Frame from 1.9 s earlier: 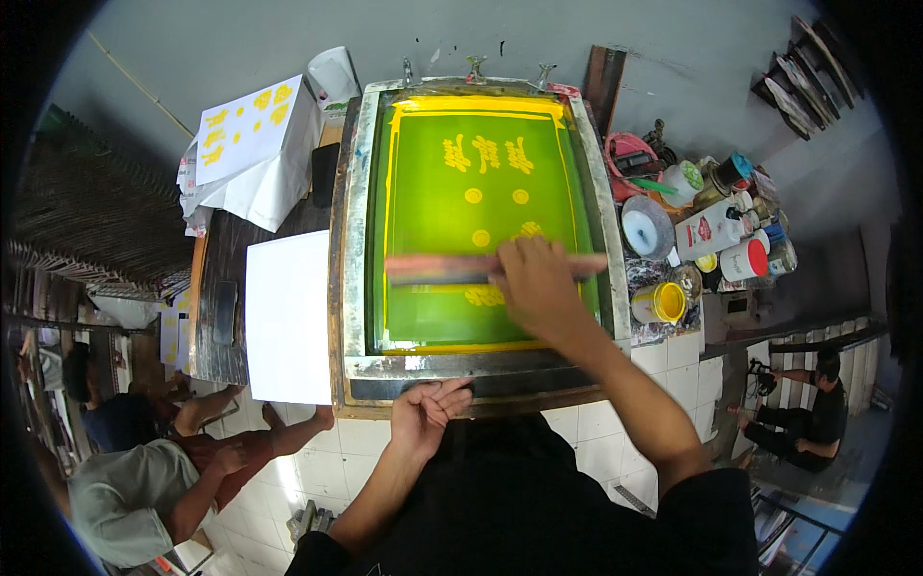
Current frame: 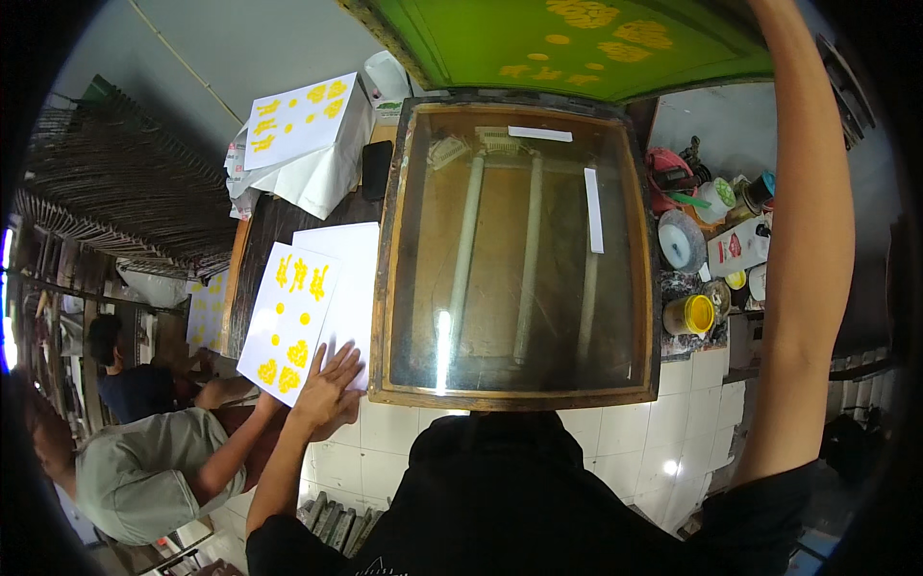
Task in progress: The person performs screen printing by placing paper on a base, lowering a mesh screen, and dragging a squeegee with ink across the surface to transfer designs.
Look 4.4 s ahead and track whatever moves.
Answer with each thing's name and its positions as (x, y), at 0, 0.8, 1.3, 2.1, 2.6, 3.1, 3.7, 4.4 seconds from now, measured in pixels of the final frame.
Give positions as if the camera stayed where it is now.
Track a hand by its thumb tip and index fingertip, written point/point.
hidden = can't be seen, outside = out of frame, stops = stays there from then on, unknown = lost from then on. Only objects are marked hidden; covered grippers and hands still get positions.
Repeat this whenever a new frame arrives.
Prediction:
green mesh printing screen with metal frame: hidden (545, 24) (536, 71) (510, 193) (525, 222) stops
wooden squeegee: hidden hidden hidden (586, 110) (522, 310) (527, 221) (525, 109) (532, 172)
white paper sheet: (288, 321) (261, 289) (261, 289) hidden hidden hidden hidden hidden
white paper sheet: (343, 288) (432, 281) (517, 230) (273, 300) stops
left hand: (354, 391)/(363, 361) (495, 234)/(481, 197) (580, 187)/(564, 155) (472, 278)/(496, 267) (473, 366)/(489, 361) (465, 380)/(486, 385) (458, 391)/(486, 394) (465, 376)/(484, 383)

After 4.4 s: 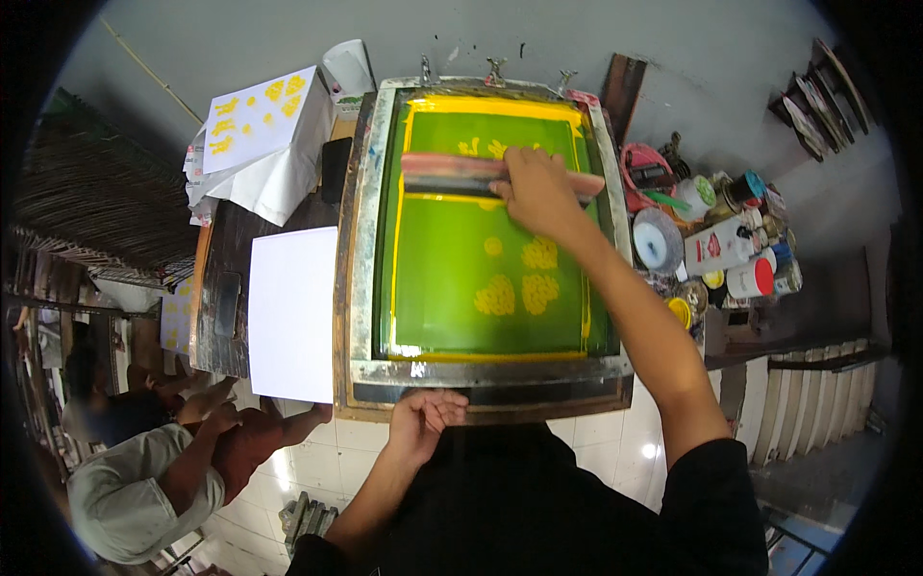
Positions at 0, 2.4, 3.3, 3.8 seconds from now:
green mesh printing screen with metal frame: (490, 230) hidden hidden (595, 24)
white paper sheet: (294, 314) (340, 318) (486, 240) (512, 230)
left hand: (432, 394)/(453, 400) (383, 416)/(374, 377) (554, 197)/(537, 160) (573, 146)/(548, 115)

